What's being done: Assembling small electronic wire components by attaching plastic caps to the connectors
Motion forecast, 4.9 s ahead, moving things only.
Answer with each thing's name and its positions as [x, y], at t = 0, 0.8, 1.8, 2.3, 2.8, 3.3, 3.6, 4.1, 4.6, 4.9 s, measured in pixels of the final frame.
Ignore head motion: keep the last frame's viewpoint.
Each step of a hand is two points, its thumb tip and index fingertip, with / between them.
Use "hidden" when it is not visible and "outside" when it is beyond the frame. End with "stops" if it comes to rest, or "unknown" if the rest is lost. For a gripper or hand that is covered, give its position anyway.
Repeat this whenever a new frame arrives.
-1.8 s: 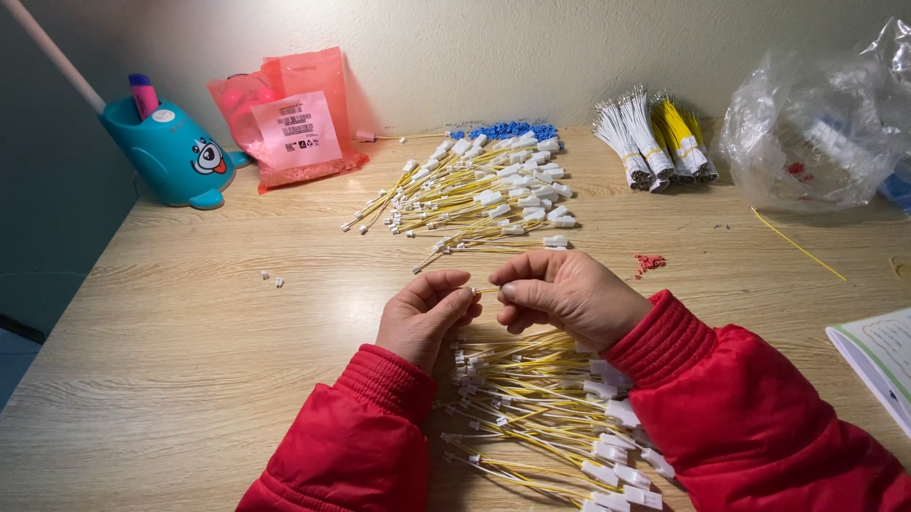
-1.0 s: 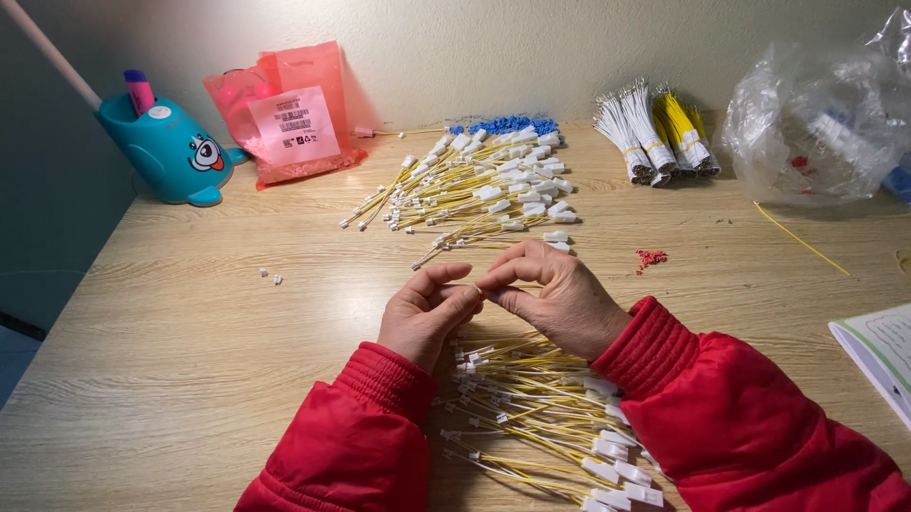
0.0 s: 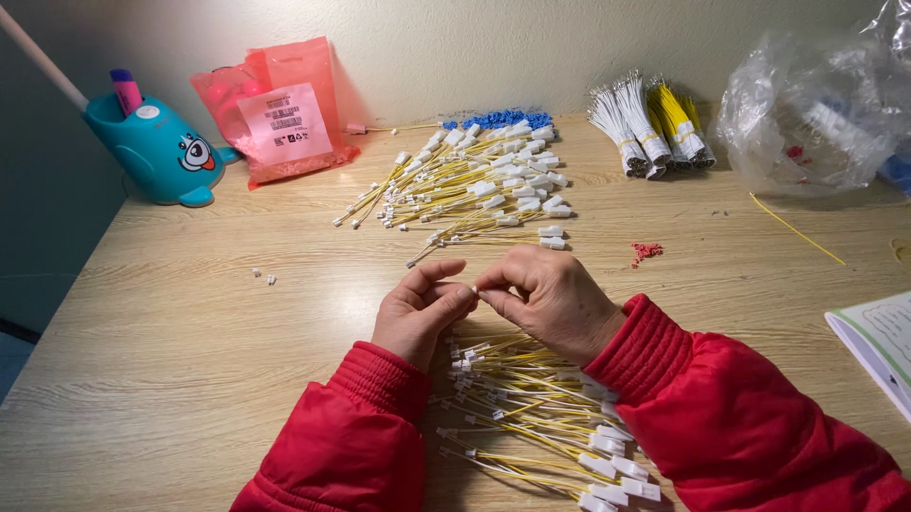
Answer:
yellow and white wire with white connector: [475, 290] [476, 293] [520, 309] [529, 326] [529, 326] [529, 326] hidden hidden hidden hidden
yellow and white wire with white connector: [488, 242] [488, 242] [488, 242] [491, 243] [511, 268] [518, 274] [517, 287] stops
left hand: [470, 292]/[459, 265] [470, 296]/[459, 264] [479, 304]/[476, 271] [476, 302]/[481, 298] [442, 270]/[431, 246] [449, 276]/[450, 265] [445, 286]/[442, 274] [448, 286]/[446, 273] stops
right hand: [483, 291]/[474, 291] [476, 294]/[473, 293] [548, 283]/[529, 296] [542, 251]/[549, 241] [581, 271]/[575, 269] [591, 276]/[579, 271] [601, 251]/[590, 250] [656, 259]/[635, 261] [648, 267]/[633, 262] [631, 274]/[632, 269]

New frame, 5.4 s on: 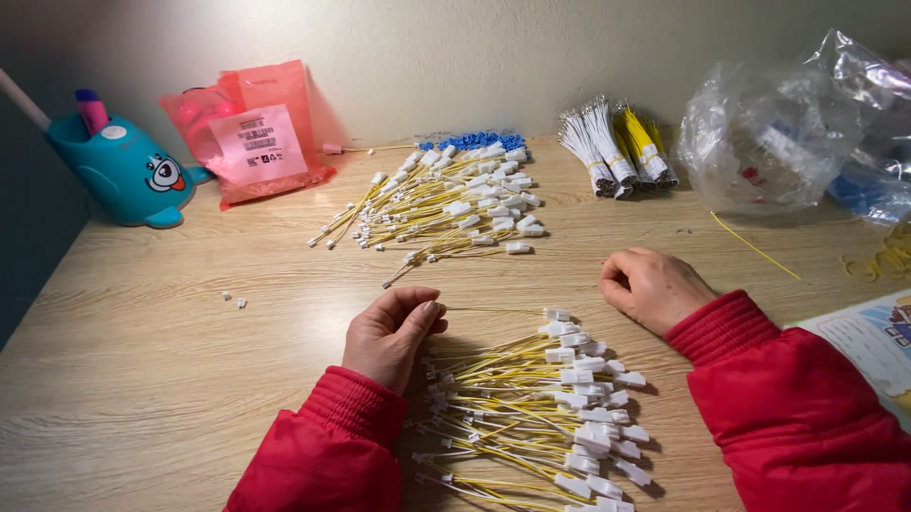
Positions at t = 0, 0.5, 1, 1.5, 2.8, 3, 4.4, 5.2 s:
yellow and white wire with white connector: [498, 310] [500, 311] [492, 297] [460, 303] [462, 314] [462, 313] [473, 309] [465, 311]
left hand: [437, 304]/[434, 291] [439, 305]/[436, 292] [430, 294]/[421, 275] [453, 302]/[441, 280] [453, 306]/[441, 285] [455, 310]/[442, 287] [453, 306]/[440, 281] [452, 307]/[437, 279]
right hand: [602, 286]/[610, 284] [590, 281]/[594, 268] [543, 279]/[539, 273] [464, 302]/[458, 296] [462, 311]/[457, 314] [464, 315]/[459, 313] [473, 317]/[461, 307] [472, 314]/[461, 310]

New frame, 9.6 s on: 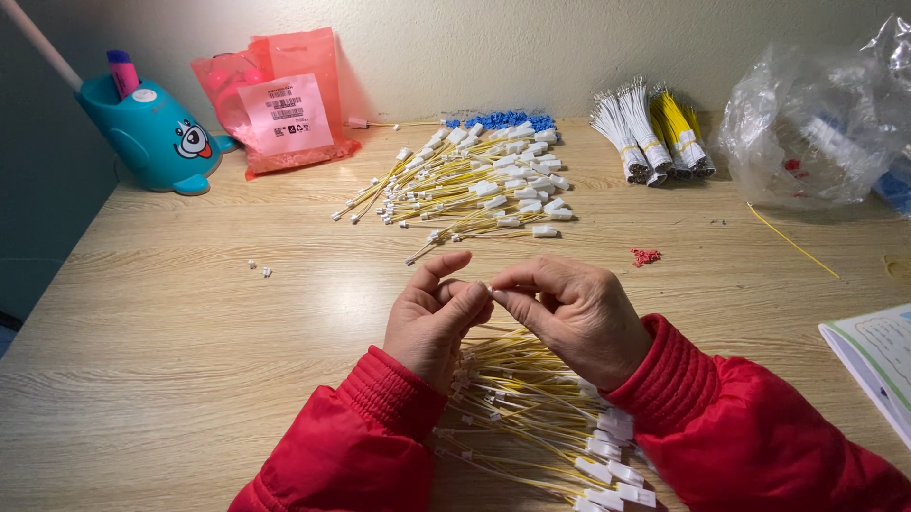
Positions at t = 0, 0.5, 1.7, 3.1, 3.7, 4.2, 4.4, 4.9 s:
yellow and white wire with white connector: [491, 296] [495, 303] [518, 325] [524, 325] [524, 325] hidden hidden hidden
yellow and white wire with white connector: hidden hidden [478, 227] [476, 218] [515, 272] [518, 282] stops
left hand: [480, 288]/[466, 260] [490, 294]/[473, 263] [476, 313]/[484, 291] [458, 280]/[445, 251] [462, 278]/[457, 265] [459, 287]/[451, 275] stops
right hand: [495, 289]/[487, 281] [495, 298]/[488, 299] [551, 279]/[536, 284] [538, 210]/[531, 207] [571, 281]/[561, 284] [647, 241]/[637, 235] [652, 257]/[636, 255] [646, 264]/[634, 263]

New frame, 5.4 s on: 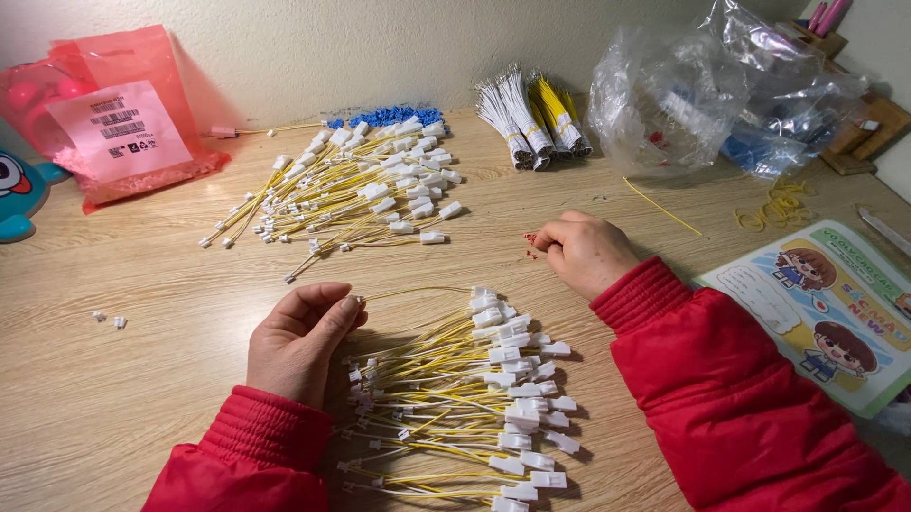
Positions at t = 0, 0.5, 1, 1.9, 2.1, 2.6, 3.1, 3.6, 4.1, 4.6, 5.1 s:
yellow and white wire with white connector: [420, 289] [421, 289] [426, 290] [380, 299] [381, 301] [382, 304] [385, 308] [382, 308] [390, 316] [369, 296] [372, 300]
left hand: [356, 302]/[346, 289] [357, 302]/[346, 289] [363, 302]/[354, 286] [379, 299]/[378, 286] [381, 298]/[381, 289] [381, 304]/[381, 297] [378, 300]/[383, 297] [378, 301]/[382, 301] [377, 307]/[382, 302] [364, 300]/[350, 277] [371, 303]/[355, 280]
right hand: [552, 246]/[543, 251] [556, 245]/[545, 246] [530, 251]/[530, 250] [372, 283]/[375, 285] [372, 290]/[375, 290] [371, 299]/[377, 300] [371, 298]/[377, 298] [372, 302]/[371, 300] [370, 302]/[360, 305] [377, 301]/[371, 300] [371, 305]/[367, 298]

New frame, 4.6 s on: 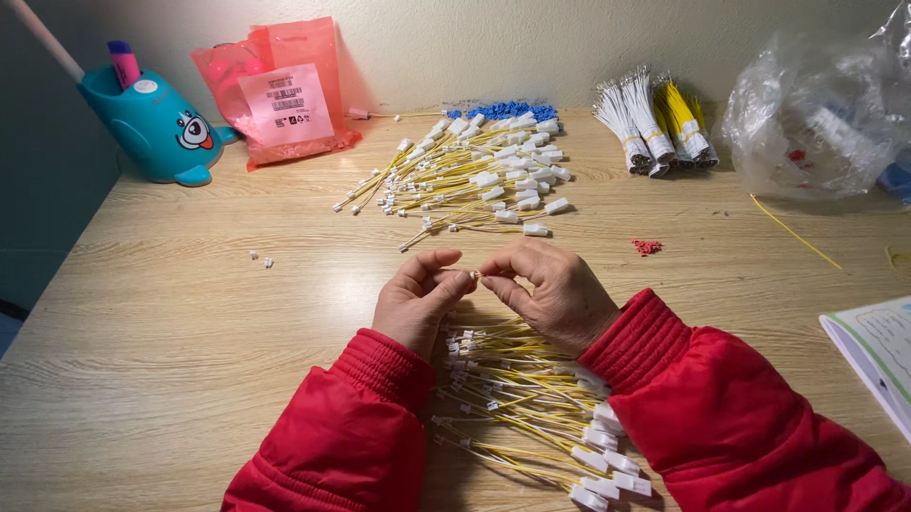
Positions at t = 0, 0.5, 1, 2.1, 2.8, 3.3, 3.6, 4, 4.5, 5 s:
yellow and white wire with white connector: [474, 274] [476, 278] [475, 281] [497, 295] [516, 312] stops
yellow and white wire with white connector: [481, 229] [481, 229] [481, 229] [481, 229] [480, 230] [498, 236] [512, 236] [520, 234] [530, 241] [526, 252]
left hand: [468, 277]/[456, 255] [475, 282]/[461, 259] [471, 281]/[459, 259] [491, 300]/[481, 268] [486, 307]/[493, 290] [449, 275]/[436, 243] [450, 281]/[433, 231] [454, 280]/[436, 232] [462, 278]/[445, 235] [485, 286]/[484, 259]
right hand: [486, 278]/[482, 276] [482, 281]/[480, 274] [481, 286]/[478, 285] [503, 297]/[491, 301] [529, 237]/[534, 228] [562, 238]/[555, 235] [571, 233]/[567, 234] [587, 226]/[580, 225] [596, 228]/[590, 226] [599, 239]/[580, 241]

